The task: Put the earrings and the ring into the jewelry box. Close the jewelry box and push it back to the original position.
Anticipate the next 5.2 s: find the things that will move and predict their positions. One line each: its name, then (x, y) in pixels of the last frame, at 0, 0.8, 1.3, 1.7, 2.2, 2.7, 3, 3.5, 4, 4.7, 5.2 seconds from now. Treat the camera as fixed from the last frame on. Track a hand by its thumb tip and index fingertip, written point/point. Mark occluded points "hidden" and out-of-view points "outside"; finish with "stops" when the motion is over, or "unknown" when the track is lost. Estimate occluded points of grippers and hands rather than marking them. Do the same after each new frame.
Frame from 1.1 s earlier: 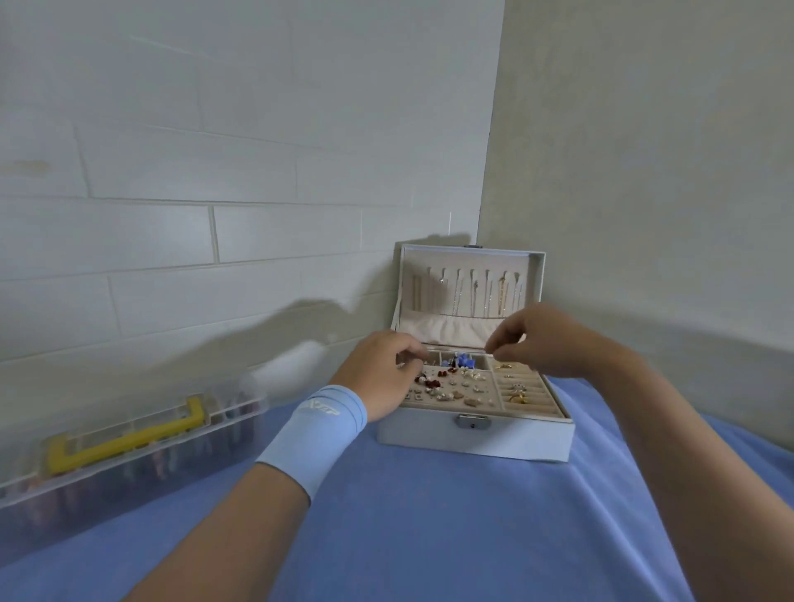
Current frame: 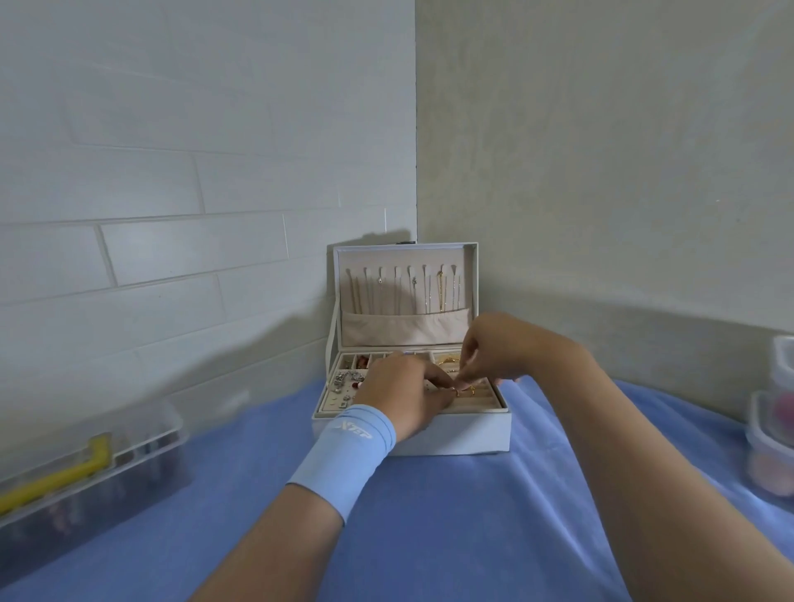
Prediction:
white jewelry box: (409, 370) (409, 370) (409, 370) (409, 370) (409, 370) (409, 370) (409, 367) (410, 390) (405, 393) (429, 382) (538, 382)
left hand: (454, 390)/(457, 386) (458, 392)/(458, 377) (455, 385)/(454, 377) (458, 386)/(456, 374) (423, 346)/(425, 338) (372, 273)/(340, 246) (353, 274)/(332, 237) (337, 400)/(347, 360) (347, 399)/(357, 377) (365, 367)/(371, 370) (473, 360)/(468, 361)
right hand: (456, 386)/(469, 383) (461, 393)/(459, 388) (452, 385)/(454, 383) (462, 374)/(464, 378) (460, 328)/(457, 335) (458, 296)/(475, 272) (477, 271)/(481, 252) (493, 392)/(478, 347) (459, 408)/(456, 363) (491, 375)/(494, 357) (568, 416)/(600, 370)

